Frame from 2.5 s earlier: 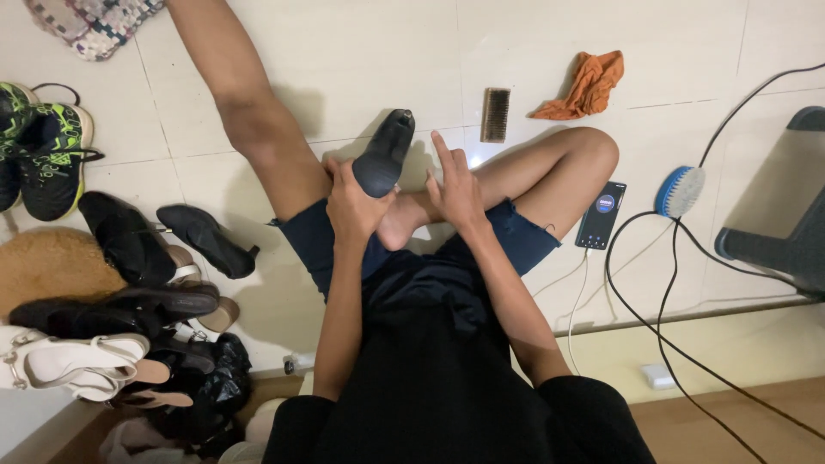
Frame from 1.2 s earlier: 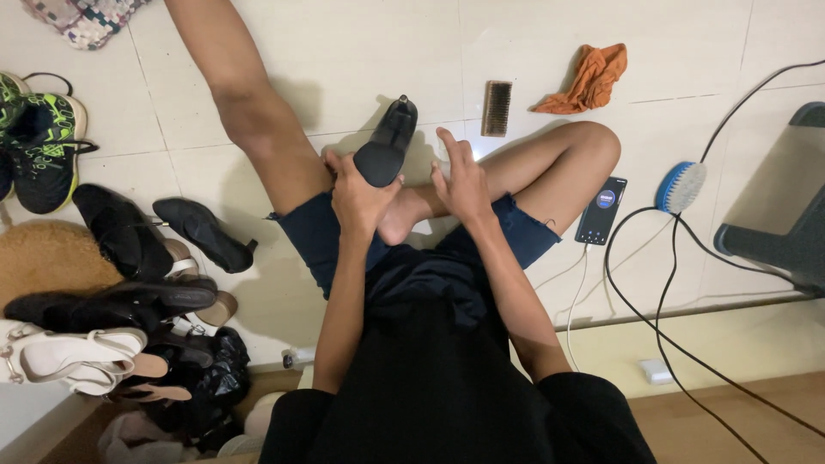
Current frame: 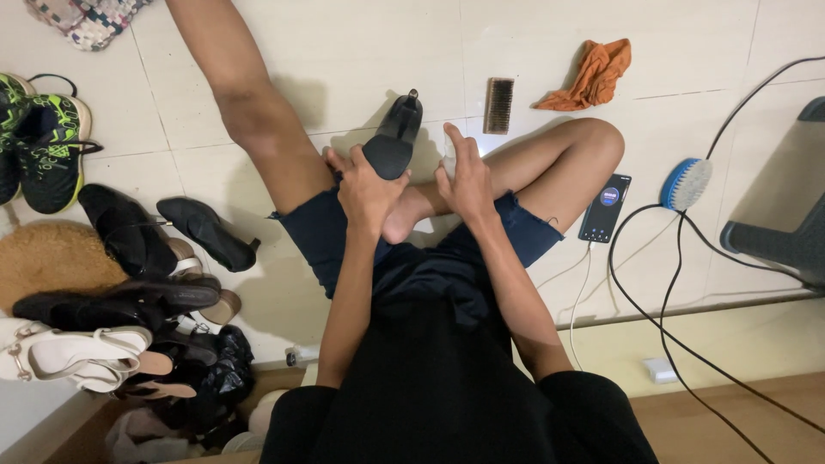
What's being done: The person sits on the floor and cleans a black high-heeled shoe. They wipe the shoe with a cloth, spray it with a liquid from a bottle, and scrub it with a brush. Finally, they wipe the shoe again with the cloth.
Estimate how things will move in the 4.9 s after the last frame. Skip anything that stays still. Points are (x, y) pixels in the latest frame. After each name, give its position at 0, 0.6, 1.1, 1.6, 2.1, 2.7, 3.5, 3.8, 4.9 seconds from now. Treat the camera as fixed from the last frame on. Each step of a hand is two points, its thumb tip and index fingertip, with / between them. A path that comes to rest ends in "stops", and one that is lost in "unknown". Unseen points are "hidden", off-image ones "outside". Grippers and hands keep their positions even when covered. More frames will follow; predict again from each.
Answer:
small white spray bottle: (449, 164) (449, 163) (447, 161) (498, 138) (550, 97) stops
wooden shoe brush: (498, 106) (498, 106) (498, 106) (498, 106) (498, 106) (498, 106) (501, 106) (494, 102) (448, 163)
right hand: (444, 164)/(446, 124) (445, 164)/(446, 124) (443, 160)/(445, 122) (475, 142)/(512, 121) (538, 102)/(557, 85) (530, 111)/(559, 96) (481, 127)/(532, 101) (482, 123)/(521, 96) (467, 147)/(456, 143)

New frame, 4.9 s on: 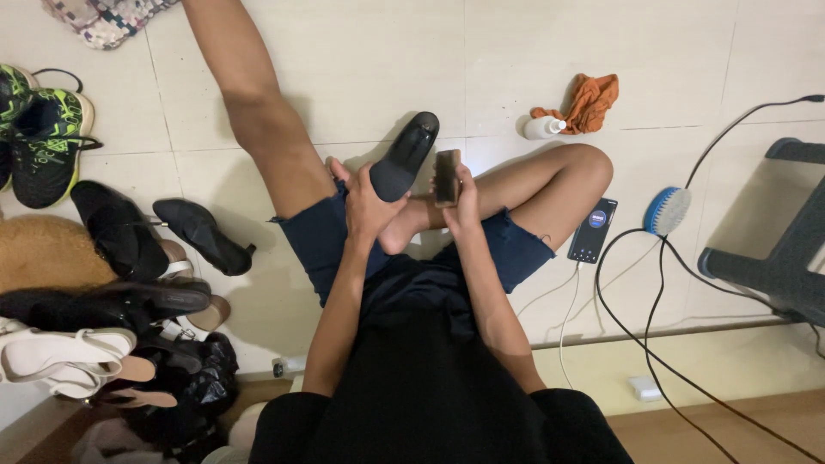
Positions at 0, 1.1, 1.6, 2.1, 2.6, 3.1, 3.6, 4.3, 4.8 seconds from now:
wooden shoe brush: (446, 178) (417, 136) (424, 154) (423, 154) (416, 142) (425, 164) (420, 151) (417, 142) (424, 153)
right hand: (463, 165)/(453, 161) (407, 153)/(411, 138) (417, 168)/(419, 157) (415, 168)/(417, 156) (409, 159)/(412, 150) (417, 178)/(422, 167) (414, 165)/(415, 150) (408, 157)/(411, 143) (413, 169)/(437, 150)

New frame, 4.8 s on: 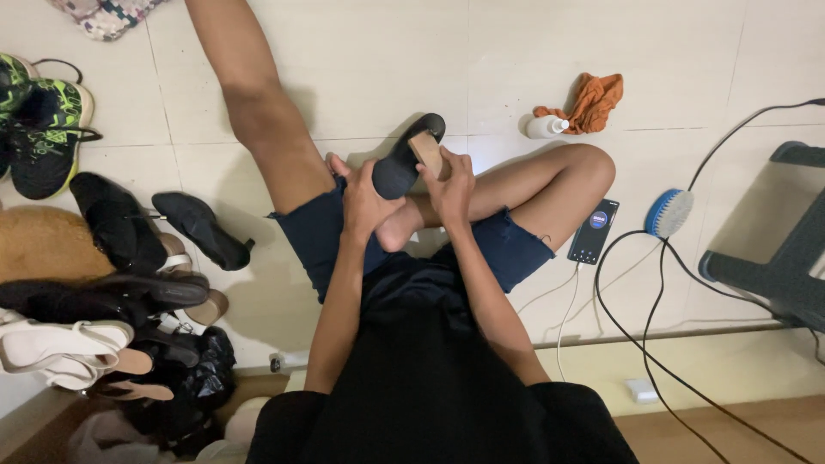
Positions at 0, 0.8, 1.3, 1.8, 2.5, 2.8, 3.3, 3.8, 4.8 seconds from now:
wooden shoe brush: (427, 152) (428, 154) (434, 166) (421, 144) (429, 153) (434, 176) (431, 169) (433, 161) (425, 151)
right hand: (415, 168)/(440, 149) (417, 167)/(440, 150) (423, 180)/(447, 164) (408, 156)/(436, 149) (419, 165)/(443, 150) (423, 185)/(442, 173) (418, 181)/(446, 171) (422, 171)/(447, 159) (412, 165)/(437, 152)

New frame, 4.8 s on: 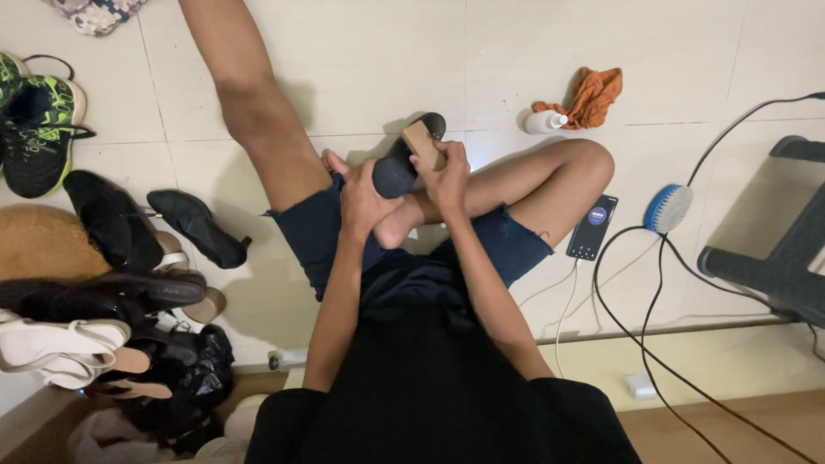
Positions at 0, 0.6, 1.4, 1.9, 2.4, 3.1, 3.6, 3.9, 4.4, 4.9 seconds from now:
wooden shoe brush: (423, 144) (422, 145) (427, 146) (437, 163) (423, 143) (425, 142) (435, 153) (432, 150) (431, 148) (436, 153)
right hand: (410, 159)/(435, 145) (411, 159)/(436, 146) (414, 157)/(441, 146) (424, 173)/(448, 166) (412, 155)/(438, 147) (413, 150)/(438, 142) (435, 160)/(449, 156) (431, 158)/(442, 158) (436, 156)/(439, 167) (440, 161)/(446, 171)

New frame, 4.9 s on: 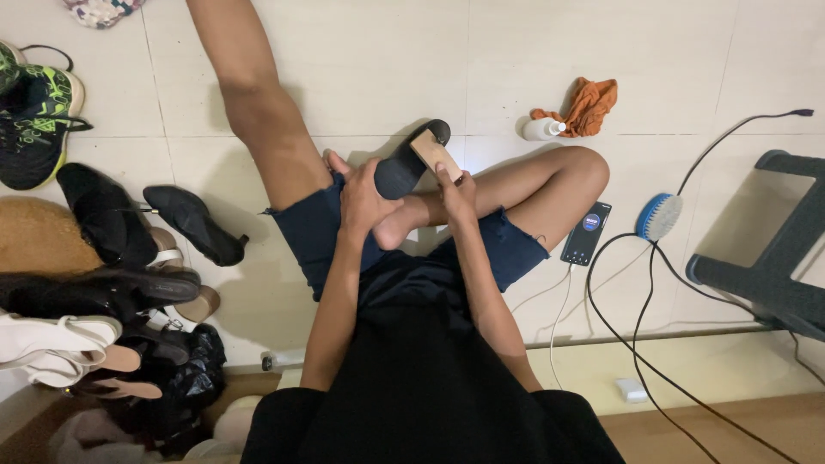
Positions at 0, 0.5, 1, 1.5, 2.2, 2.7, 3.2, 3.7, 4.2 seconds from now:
wooden shoe brush: (436, 156) (428, 147) (435, 162) (432, 159) (427, 150) (424, 142) (436, 164) (430, 156) (426, 145)
right hand: (440, 164)/(445, 175) (438, 151)/(435, 167) (446, 173)/(432, 180) (446, 166)/(446, 168) (420, 168)/(444, 147) (413, 157)/(437, 140) (423, 177)/(448, 158) (419, 169)/(443, 153) (413, 160)/(437, 144)

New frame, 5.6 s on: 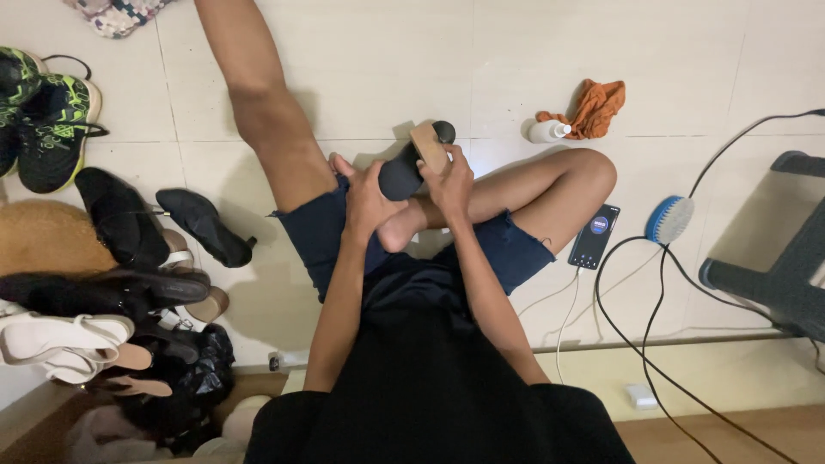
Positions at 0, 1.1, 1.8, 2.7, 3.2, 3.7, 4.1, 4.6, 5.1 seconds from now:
wooden shoe brush: (429, 148) (443, 168) (442, 166) (432, 154) (448, 173) (443, 169) (436, 157) (432, 174) (434, 154)
right hand: (417, 164)/(439, 146) (432, 183)/(454, 162) (434, 181)/(452, 162) (423, 167)/(441, 152) (434, 184)/(455, 171) (433, 182)/(452, 167) (424, 172)/(445, 159) (429, 183)/(448, 169) (426, 165)/(451, 157)

